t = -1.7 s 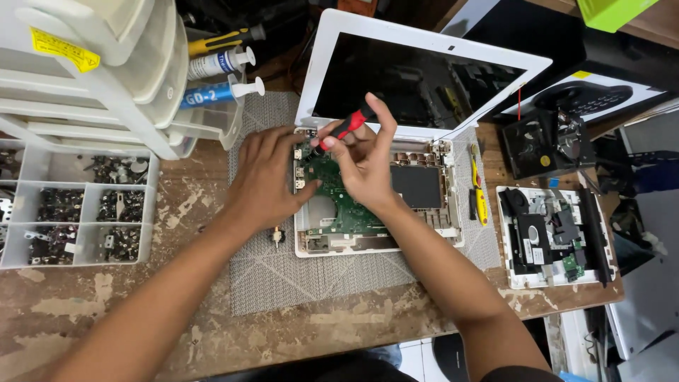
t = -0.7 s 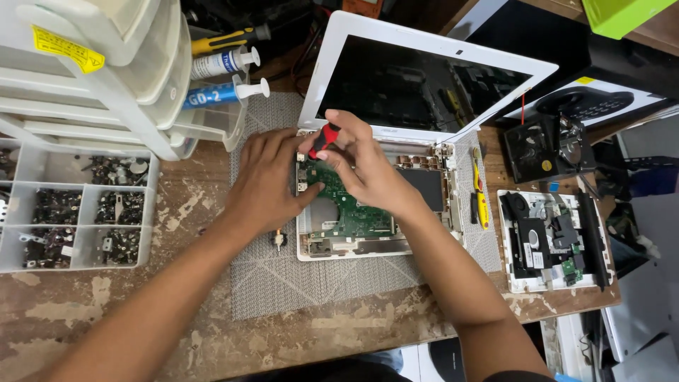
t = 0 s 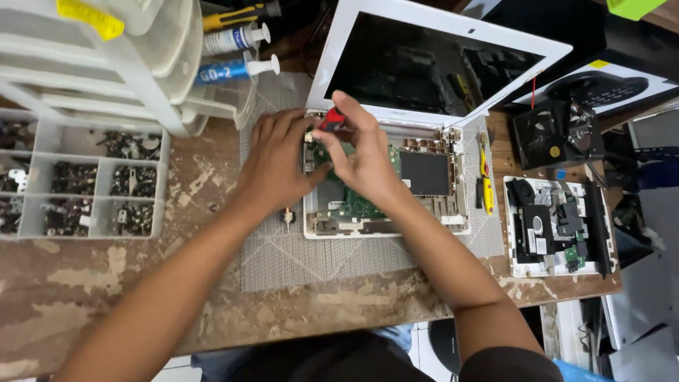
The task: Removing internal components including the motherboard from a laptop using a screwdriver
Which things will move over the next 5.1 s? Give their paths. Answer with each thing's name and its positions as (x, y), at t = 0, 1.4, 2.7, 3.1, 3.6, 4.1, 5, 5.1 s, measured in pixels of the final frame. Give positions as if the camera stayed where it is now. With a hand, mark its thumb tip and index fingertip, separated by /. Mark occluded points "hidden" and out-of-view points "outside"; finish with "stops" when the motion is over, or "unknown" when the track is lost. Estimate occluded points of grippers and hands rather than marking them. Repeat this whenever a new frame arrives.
red and black screwdriver: (331, 120) (387, 153) (317, 137) (301, 120) (310, 114) (310, 115) stops
yellow utility knife: (486, 180) (486, 180) (501, 169) (381, 152) (335, 133) (338, 146) (349, 135) (358, 138)
left hand: (328, 167)/(316, 121) (355, 178)/(354, 140) (310, 144)/(293, 141) (299, 137)/(291, 130) (299, 141)/(313, 136) stops
right hand: (319, 134)/(340, 92) (385, 173)/(400, 161) (498, 144)/(495, 140) (386, 159)/(378, 152) (336, 130)/(338, 131) (342, 148)/(339, 146) (350, 133)/(352, 134) (358, 134)/(361, 135)

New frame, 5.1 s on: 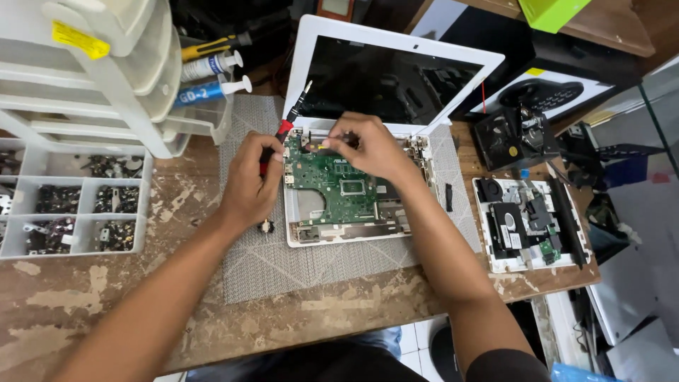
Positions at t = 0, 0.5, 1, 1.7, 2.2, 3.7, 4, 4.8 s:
red and black screwdriver: (280, 133) (280, 139) (280, 138) (282, 138) (279, 138) (287, 145) (290, 147) (303, 154)
yellow utility knife: (327, 146) (340, 151) (329, 154) (337, 157) (341, 154) (344, 151) (347, 146) (448, 154)
left hand: (274, 151)/(282, 149) (279, 159)/(284, 154) (277, 158)/(283, 154) (280, 156)/(286, 152) (277, 156)/(283, 152) (285, 161)/(289, 160) (287, 163)/(291, 163) (301, 170)/(305, 166)
right hand: (327, 144)/(329, 144) (329, 155)/(335, 155) (314, 157)/(320, 157) (306, 160)/(311, 161) (309, 161)/(318, 160) (324, 151)/(335, 150) (326, 148)/(339, 149) (426, 148)/(436, 155)

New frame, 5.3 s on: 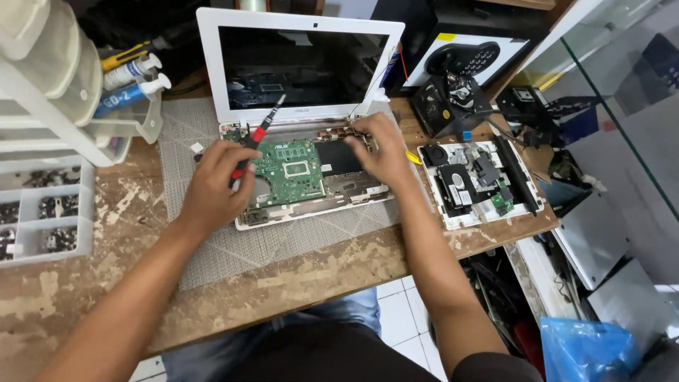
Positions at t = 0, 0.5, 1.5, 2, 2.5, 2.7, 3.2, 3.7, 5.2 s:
red and black screwdriver: (253, 144) (313, 162) (345, 125) (335, 108) (336, 112) (335, 112) (335, 113) (332, 114) (348, 111)
left hand: (251, 165)/(262, 154) (296, 202)/(302, 165) (307, 209)/(303, 176) (317, 192)/(308, 169) (316, 187)/(315, 160) stops
right hand: (345, 139)/(350, 129) (310, 160)/(303, 157) (340, 132)/(363, 99) (325, 120)/(346, 86) (328, 122)/(351, 87) (326, 122)/(349, 88) (326, 124)/(347, 90) (319, 129)/(340, 95) (339, 121)/(368, 89)

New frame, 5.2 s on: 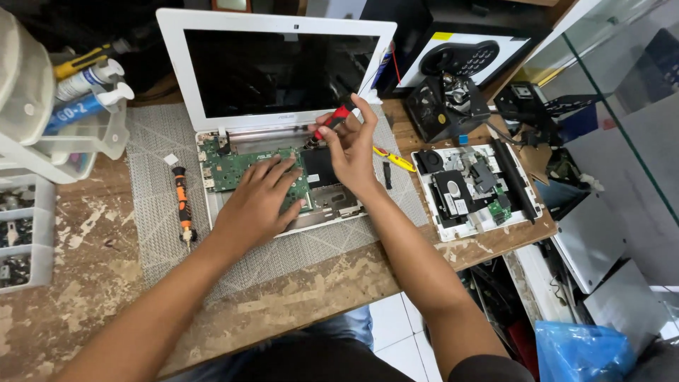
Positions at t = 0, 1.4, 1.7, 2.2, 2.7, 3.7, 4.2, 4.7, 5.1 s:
red and black screwdriver: (332, 120) (308, 120) (335, 122) (326, 128) (328, 128) (317, 138) (311, 153) stops
left hand: (302, 202)/(301, 174) (303, 203)/(300, 173) (302, 207)/(297, 173) (293, 199)/(293, 166) (250, 173)/(257, 176) (267, 199)/(267, 177) (290, 230)/(284, 206) (286, 235)/(285, 207) (285, 230)/(285, 204)
right hand: (323, 129)/(353, 96) (298, 132)/(315, 93) (324, 127)/(364, 89) (316, 136)/(343, 98) (323, 127)/(351, 92) (308, 142)/(334, 103) (303, 165)/(318, 126) (299, 169)/(313, 131) (302, 165)/(319, 128)

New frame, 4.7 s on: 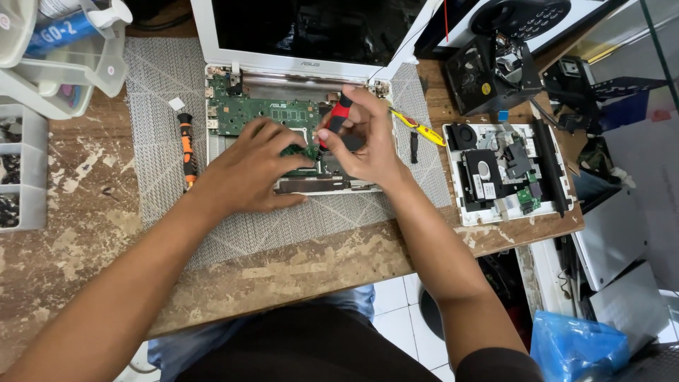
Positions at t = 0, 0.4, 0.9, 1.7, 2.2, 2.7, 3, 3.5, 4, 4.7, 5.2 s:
left hand: (301, 204)/(301, 173) (300, 198)/(302, 169) (295, 190)/(300, 159) (296, 191)/(301, 160) (299, 192)/(301, 159) (301, 193)/(300, 162) (301, 192)/(301, 161) stops
right hand: (323, 132)/(345, 88) (327, 128)/(353, 85) (324, 127)/(351, 86) (319, 134)/(339, 97) (321, 136)/(342, 94) (318, 136)/(335, 98) (324, 134)/(346, 93) (321, 141)/(332, 104) (318, 139)/(341, 100) (317, 135)/(339, 100) (318, 132)/(346, 97)

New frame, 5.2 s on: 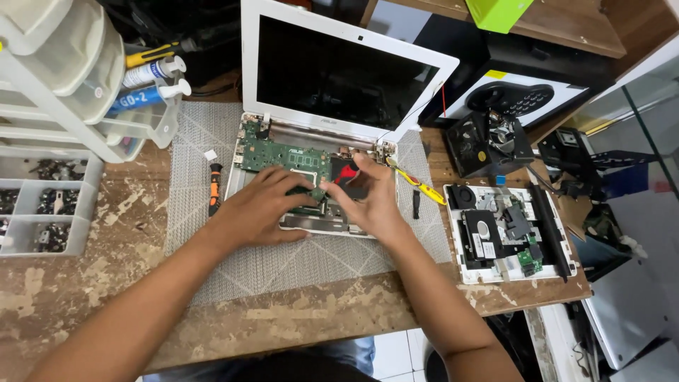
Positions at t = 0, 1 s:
left hand: (306, 238)/(311, 207) (323, 208)/(321, 182)

